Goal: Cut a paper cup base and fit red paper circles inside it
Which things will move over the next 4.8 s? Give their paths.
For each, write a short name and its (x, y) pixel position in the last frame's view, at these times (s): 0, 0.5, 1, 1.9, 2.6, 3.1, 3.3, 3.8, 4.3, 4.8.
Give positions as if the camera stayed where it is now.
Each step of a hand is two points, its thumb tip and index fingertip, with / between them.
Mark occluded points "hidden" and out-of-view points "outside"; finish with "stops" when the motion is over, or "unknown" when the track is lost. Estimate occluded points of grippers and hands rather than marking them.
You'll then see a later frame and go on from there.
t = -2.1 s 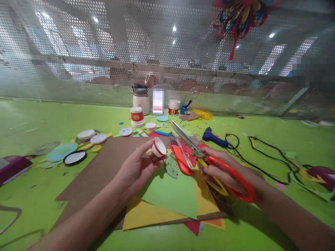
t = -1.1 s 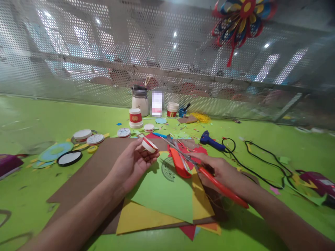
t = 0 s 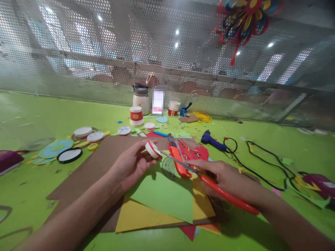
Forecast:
scissors with red and yellow handles: (196, 172) (199, 163) (198, 162) (198, 159) (202, 165) (202, 165) (201, 165) (200, 174) (198, 175) (199, 171)
left hand: (150, 143)/(158, 141) (153, 144)/(158, 141) (155, 145)/(156, 142) (159, 147)/(163, 143) (147, 138)/(156, 146) (144, 138)/(156, 146) (144, 140)/(156, 144) (149, 142)/(156, 147) (153, 145)/(158, 151) (156, 146)/(158, 149)
right hand: (206, 184)/(184, 166) (207, 180)/(189, 157) (204, 174)/(189, 155) (201, 171)/(186, 153) (207, 176)/(189, 157) (209, 177)/(192, 162) (208, 175)/(191, 160) (208, 183)/(189, 168) (205, 183)/(185, 173) (208, 181)/(187, 168)

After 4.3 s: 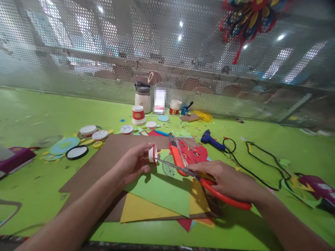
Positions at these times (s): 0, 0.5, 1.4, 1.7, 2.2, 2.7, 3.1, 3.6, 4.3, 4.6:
left hand: (154, 145)/(159, 151) (157, 145)/(160, 148) (157, 145)/(159, 150) (158, 145)/(157, 153) stops

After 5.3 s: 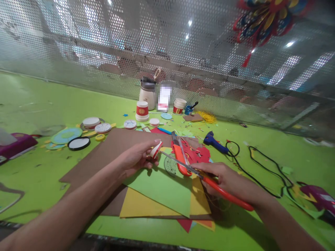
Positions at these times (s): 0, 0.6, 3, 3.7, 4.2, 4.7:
white paper cup base with red stripe: (156, 150) (156, 150) (156, 147) (163, 171) (167, 180) (171, 180)
scissors with red and yellow handles: (200, 175) (200, 173) (206, 161) (208, 155) stops
left hand: (161, 142)/(158, 151) (161, 142)/(160, 151) (163, 145)/(161, 143) (162, 185)/(164, 159) (166, 190)/(169, 175) (171, 198)/(175, 169)
right hand: (206, 184)/(186, 170) (207, 187)/(187, 168) (208, 164)/(198, 152) (209, 154)/(208, 146) (196, 157)/(191, 156) (179, 165)/(179, 152)

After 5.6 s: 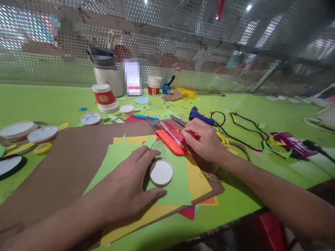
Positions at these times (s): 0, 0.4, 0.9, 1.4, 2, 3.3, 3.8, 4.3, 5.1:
white paper cup base with red stripe: (161, 173) (161, 173) (158, 174) (157, 173) (158, 178) (168, 187) (169, 186) (169, 186) (154, 166)
small red paper hexagon: hidden hidden hidden hidden hidden hidden (145, 147) (148, 150) (157, 159)
orange utility knife: (169, 141) (169, 140) (168, 141) (168, 136) (168, 139) (159, 133) stops
clear pen: (172, 135) (169, 132) (166, 130) (167, 126) (164, 130) stops
light green paper sheet: (152, 184) (152, 184) (152, 184) (152, 184) (146, 182) (154, 187) (141, 187) (138, 188) (155, 191)
left hand: (163, 187)/(161, 159) (161, 183)/(164, 168) (163, 190)/(156, 167) (156, 182)/(161, 172) (160, 194)/(157, 178) (166, 199)/(166, 176) (167, 199)/(166, 173) (168, 197)/(166, 179) (159, 176)/(150, 162)
right hand: (185, 133)/(181, 136) (180, 138)/(177, 139) (170, 154)/(169, 143) (177, 145)/(172, 137) (183, 131)/(180, 132) (153, 155)/(138, 157) (145, 149)/(148, 147) (140, 146)/(142, 142) (156, 159)/(157, 157)

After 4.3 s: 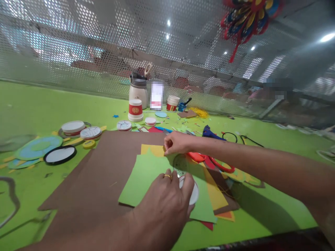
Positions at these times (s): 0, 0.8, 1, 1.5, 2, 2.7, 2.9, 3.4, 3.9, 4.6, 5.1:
white paper cup base with red stripe: (191, 190) (176, 171) (175, 172) (176, 171) stops
small red paper hexagon: (171, 157) (181, 164) (176, 171) (176, 174) (174, 173) (174, 171) (175, 171) stops
light green paper sheet: (165, 187) (176, 192) (174, 196) stops
left hand: (190, 200)/(187, 184) (180, 181)/(172, 167) (180, 180)/(172, 168) (181, 178)/(172, 169) (181, 180)/(173, 168) (181, 179)/(172, 169) (181, 179)/(172, 169) (182, 180)/(172, 170) (183, 177)/(173, 170) (182, 179)/(173, 169) (170, 190)/(174, 177)
right hand: (162, 152)/(163, 149) (181, 164)/(182, 162) (177, 169)/(177, 170) (177, 176)/(172, 156) (176, 177)/(170, 152) (176, 175)/(171, 155) (176, 172)/(171, 153) (190, 197)/(179, 173) (188, 202)/(177, 174) (188, 197)/(178, 175) (188, 197)/(176, 173)

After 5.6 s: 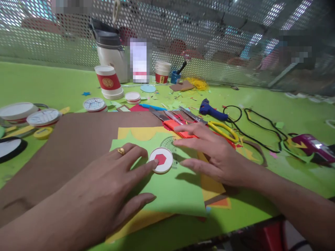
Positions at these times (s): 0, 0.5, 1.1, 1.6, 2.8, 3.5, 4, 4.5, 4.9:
left hand: (149, 191)/(159, 168) (148, 185)/(160, 166) (151, 184)/(159, 166) (150, 182)/(158, 167) (151, 185)/(156, 162) unknown
right hand: (181, 168)/(172, 147) (172, 192)/(162, 162) (174, 192)/(164, 163) (175, 190)/(164, 162) (182, 162)/(174, 155) (184, 159)/(177, 152) (183, 162)/(176, 156) stops

